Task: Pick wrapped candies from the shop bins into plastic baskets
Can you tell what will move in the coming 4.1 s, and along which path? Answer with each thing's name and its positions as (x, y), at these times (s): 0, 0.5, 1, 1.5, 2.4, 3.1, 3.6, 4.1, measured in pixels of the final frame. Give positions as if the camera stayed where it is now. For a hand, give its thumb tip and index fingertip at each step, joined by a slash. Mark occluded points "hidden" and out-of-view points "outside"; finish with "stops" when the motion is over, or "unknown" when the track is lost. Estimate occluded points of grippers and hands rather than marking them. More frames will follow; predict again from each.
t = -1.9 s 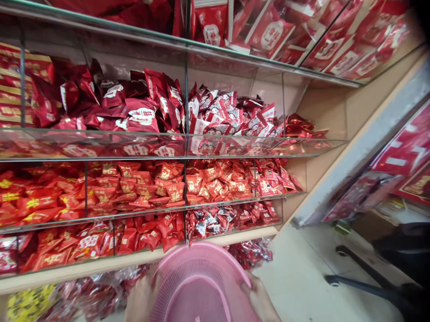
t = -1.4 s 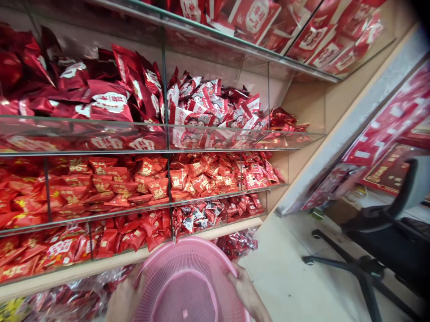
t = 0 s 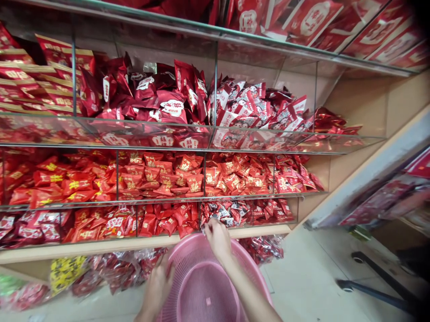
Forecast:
pink plastic basket: (212, 282) (209, 288) (210, 293) (210, 293) (209, 287) (217, 289) (219, 289) (208, 285)
red and white wrapped candy: (207, 227) (207, 249) (207, 274) (210, 269) (197, 270) stops
red and white wrapped candy: hidden hidden hidden hidden (220, 217) (223, 265) (226, 275) (220, 277)
left hand: (173, 263)/(176, 251) (186, 255)/(189, 247) (201, 258)/(201, 266) unknown
right hand: (207, 223)/(206, 230) (225, 249)/(224, 255) (219, 268)/(220, 277) (221, 278)/(220, 267) (218, 216)/(219, 222) (230, 261)/(232, 267) (231, 281)/(234, 283) unknown

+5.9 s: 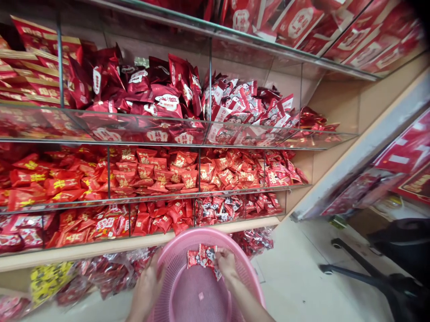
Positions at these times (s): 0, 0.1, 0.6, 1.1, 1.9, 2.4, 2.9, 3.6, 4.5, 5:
pink plastic basket: (204, 280) (204, 278) (207, 279) (207, 285) (206, 295) (208, 287) (209, 281) (211, 284) (209, 294) (209, 294)
red and white wrapped candy: hidden hidden hidden (230, 210) (193, 266) stops
red and white wrapped candy: hidden hidden hidden hidden hidden hidden hidden (238, 215) (209, 281) (217, 255)
right hand: (215, 250)/(215, 253) (216, 250)/(216, 252) (225, 216)/(221, 211) (232, 210)/(231, 213) (202, 259)/(204, 261) (217, 233)/(215, 233) unknown

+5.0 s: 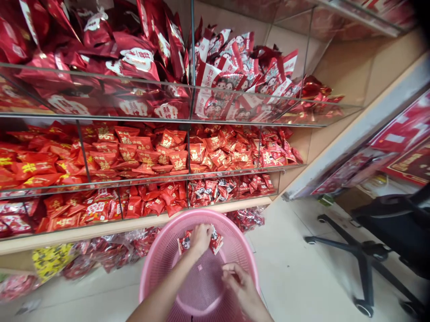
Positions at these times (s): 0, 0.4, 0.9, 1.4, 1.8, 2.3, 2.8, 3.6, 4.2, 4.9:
pink plastic basket: (200, 268) (200, 268) (200, 259) (199, 252) (198, 255) (200, 263) (202, 257) (204, 254) (199, 258) (199, 258)
red and white wrapped candy: hidden hidden hidden hidden (225, 186) (204, 228) (204, 229) (207, 231) (207, 231) hidden
red and white wrapped candy: hidden hidden hidden hidden hidden hidden hidden (225, 191) (206, 275) (210, 230)
left hand: (211, 227)/(211, 235) (215, 227)/(214, 231) (179, 242)/(178, 232) (170, 251)/(170, 241) (171, 253)/(174, 244) (180, 242)/(184, 236) (164, 247)/(167, 240) (162, 248)/(165, 242) (202, 260)/(205, 257) (203, 225)/(206, 231)
right hand: (224, 271)/(222, 271) (217, 266)/(215, 266) (215, 194)/(210, 191) (213, 182)/(211, 183) (226, 187)/(224, 186) (212, 223)/(211, 228) (208, 216)/(206, 217) (226, 191)/(226, 187) (209, 272)/(206, 277) (216, 237)/(217, 224)

